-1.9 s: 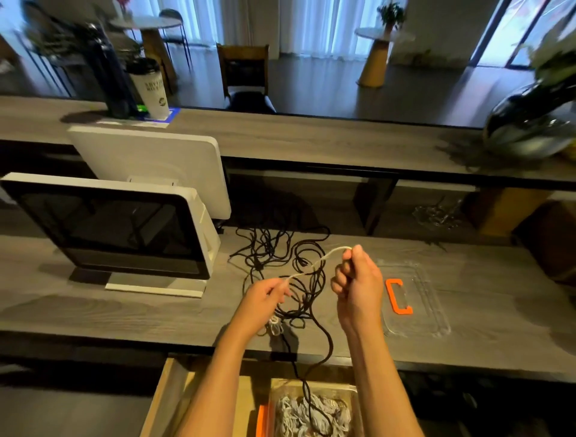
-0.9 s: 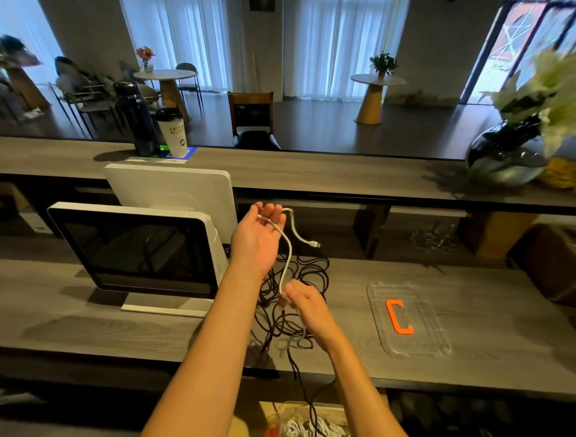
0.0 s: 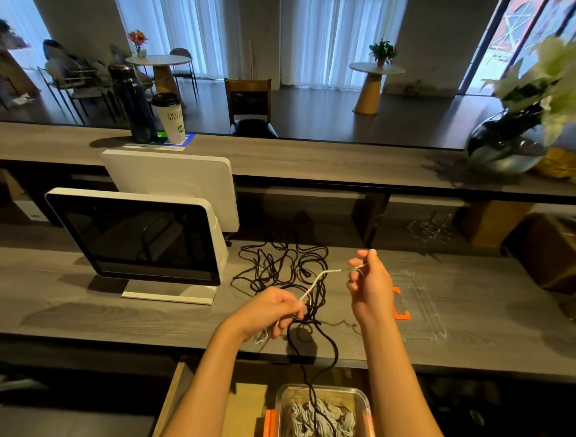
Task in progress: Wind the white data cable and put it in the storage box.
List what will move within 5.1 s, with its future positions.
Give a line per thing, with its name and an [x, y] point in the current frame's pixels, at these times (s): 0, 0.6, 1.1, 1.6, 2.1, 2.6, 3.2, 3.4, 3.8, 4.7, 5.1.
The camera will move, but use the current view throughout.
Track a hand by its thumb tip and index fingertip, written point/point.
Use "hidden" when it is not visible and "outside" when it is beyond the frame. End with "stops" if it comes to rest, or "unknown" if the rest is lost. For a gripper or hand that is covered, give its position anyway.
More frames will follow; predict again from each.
white data cable: [311, 288] [286, 293] [290, 276] [278, 286] [268, 279] [277, 270] [263, 286] [269, 289] [294, 287] [257, 295] [250, 272]
left hand: [304, 299]/[306, 317] [296, 247]/[299, 281] [257, 249]/[259, 265] [271, 237]/[272, 260] [263, 243]/[265, 263] [258, 246]/[296, 259] [223, 239]/[238, 244] [239, 246]/[249, 251] [303, 257]/[314, 283] [220, 246]/[241, 250] [229, 244]/[245, 245]
right hand: [369, 252]/[355, 255] [302, 256]/[280, 278] [340, 259]/[332, 272] [293, 265]/[264, 282] [264, 282]/[256, 285] [281, 270]/[272, 279] [287, 295]/[285, 304] [290, 287]/[283, 293] [298, 267]/[295, 273] [297, 304]/[294, 307] [305, 288]/[304, 294]

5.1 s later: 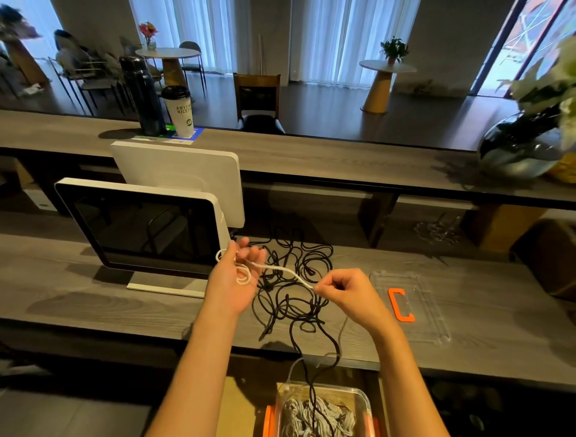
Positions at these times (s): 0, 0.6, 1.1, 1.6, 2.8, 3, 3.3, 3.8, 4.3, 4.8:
white data cable: [256, 268] [299, 288] [266, 262] [228, 267] [266, 272] [252, 268] [263, 297] [294, 290] [309, 280] [308, 270]
left hand: [236, 240]/[252, 242] [307, 260]/[312, 302] [266, 248]/[276, 268] [203, 245]/[223, 242] [260, 247]/[279, 258] [232, 239]/[253, 241] [246, 241]/[259, 253] [291, 251]/[313, 291] [304, 261]/[311, 288] [297, 264]/[304, 280]
right hand: [311, 287]/[310, 293] [311, 270]/[307, 272] [319, 272]/[315, 276] [303, 295]/[297, 293] [309, 276]/[303, 284] [304, 283]/[296, 285] [292, 299]/[285, 296] [299, 274]/[294, 277] [321, 259]/[315, 260] [317, 269]/[313, 273]

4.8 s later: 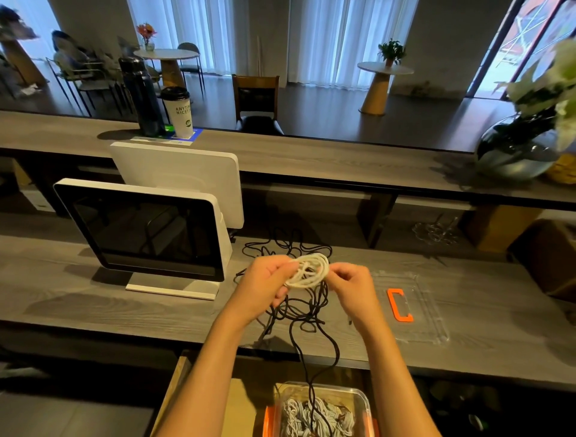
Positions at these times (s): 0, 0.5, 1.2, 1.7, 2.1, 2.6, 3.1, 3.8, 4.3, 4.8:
white data cable: [308, 270] [286, 276] [307, 269] [297, 267] [292, 270] [305, 293] [295, 261] [311, 265] [312, 267] [302, 265]
left hand: [298, 264]/[304, 280] [277, 265]/[274, 286] [293, 257]/[300, 281] [286, 254]/[288, 268] [282, 253]/[280, 273] [297, 278]/[295, 300] [277, 253]/[286, 270] [302, 264]/[304, 249] [310, 275]/[316, 263] [296, 268]/[303, 267]
right hand: [317, 269]/[313, 274] [290, 282]/[288, 282] [309, 265]/[302, 274] [304, 251]/[291, 280] [293, 282]/[289, 295] [312, 271]/[306, 276] [293, 274]/[288, 290] [315, 257]/[299, 277] [310, 267]/[304, 290] [316, 264]/[311, 255]

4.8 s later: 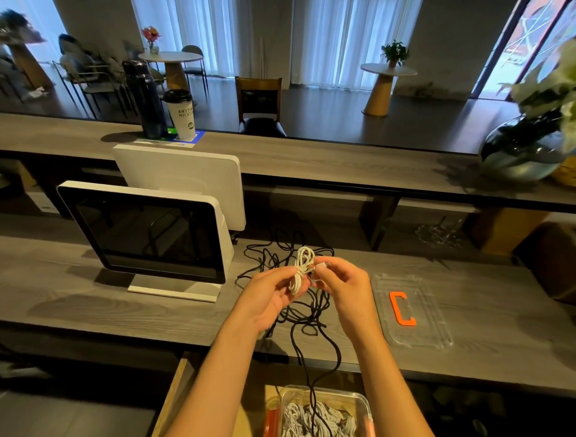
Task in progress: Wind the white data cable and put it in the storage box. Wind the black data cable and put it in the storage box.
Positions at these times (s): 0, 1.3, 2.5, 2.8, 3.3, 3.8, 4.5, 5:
white data cable: [302, 268] [309, 273] [319, 341] [329, 403] [337, 404] [334, 403] [330, 400] [330, 400]
black data cable: [305, 321] [305, 321] [305, 321] [305, 321] [305, 321] [319, 339] [339, 262] [345, 191]
left hand: [296, 271]/[304, 270] [305, 274]/[310, 256] [316, 341]/[317, 322] [325, 382]/[335, 385] [315, 381]/[325, 384] [306, 348]/[319, 366] [303, 262]/[317, 265] [353, 215]/[358, 216]
right hand: [317, 267]/[312, 258] [314, 270]/[308, 262] [322, 329]/[314, 331] [333, 390]/[326, 393] [351, 398]/[350, 388] [326, 356]/[311, 369] [353, 252]/[330, 265] [379, 147]/[349, 168]

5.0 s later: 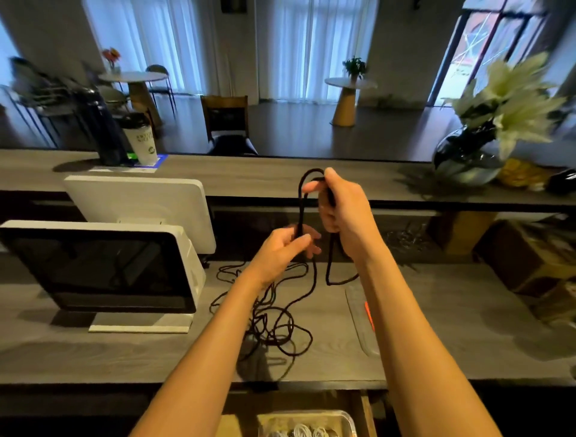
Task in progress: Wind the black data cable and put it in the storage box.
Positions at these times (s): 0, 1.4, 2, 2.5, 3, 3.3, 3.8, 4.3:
black data cable: [304, 212] [275, 176] [292, 176] [332, 199] [320, 201] [320, 202] [306, 192] [293, 230]
left hand: [312, 235]/[318, 236] [252, 144]/[263, 149] [245, 194]/[259, 198] [259, 258]/[261, 282] [239, 123]/[270, 121] [253, 143]/[276, 147] [222, 84]/[245, 84] [248, 197]/[259, 206]
right hand: [328, 170]/[302, 192] [295, 203]/[278, 219] [325, 144]/[306, 154] [353, 159]/[335, 167] [334, 219]/[320, 225] [306, 221]/[289, 223] [325, 213]/[305, 209] [321, 205]/[300, 204]

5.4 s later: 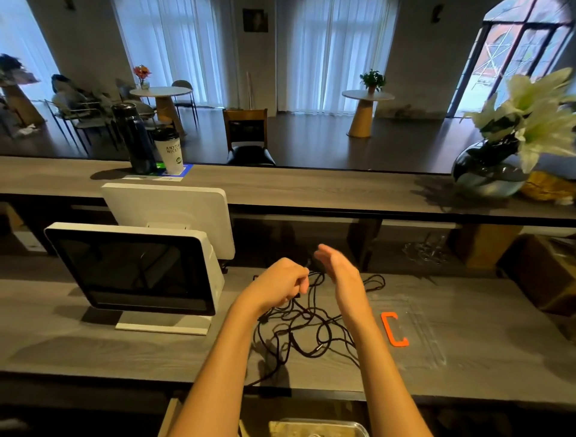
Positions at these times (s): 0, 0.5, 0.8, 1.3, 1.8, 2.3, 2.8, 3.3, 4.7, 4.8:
black data cable: [317, 284] [312, 294] [336, 272] [302, 308] [304, 288] [284, 292] [295, 296] [300, 289] [295, 293] [281, 293]
left hand: [306, 269]/[306, 292] [309, 291]/[302, 318] [276, 293]/[277, 312] [292, 281]/[293, 302] [294, 302]/[299, 321] [212, 268]/[226, 254] [278, 277]/[286, 301] [290, 284]/[292, 317] [275, 281]/[285, 307] [250, 274]/[268, 284]
right hand: [332, 253]/[316, 247] [318, 281]/[306, 301] [376, 265]/[374, 283] [309, 290]/[299, 306] [326, 281]/[314, 292] [305, 306]/[300, 313] [303, 288]/[296, 296] [314, 289]/[309, 298] [313, 294]/[309, 306] [314, 295]/[309, 310]

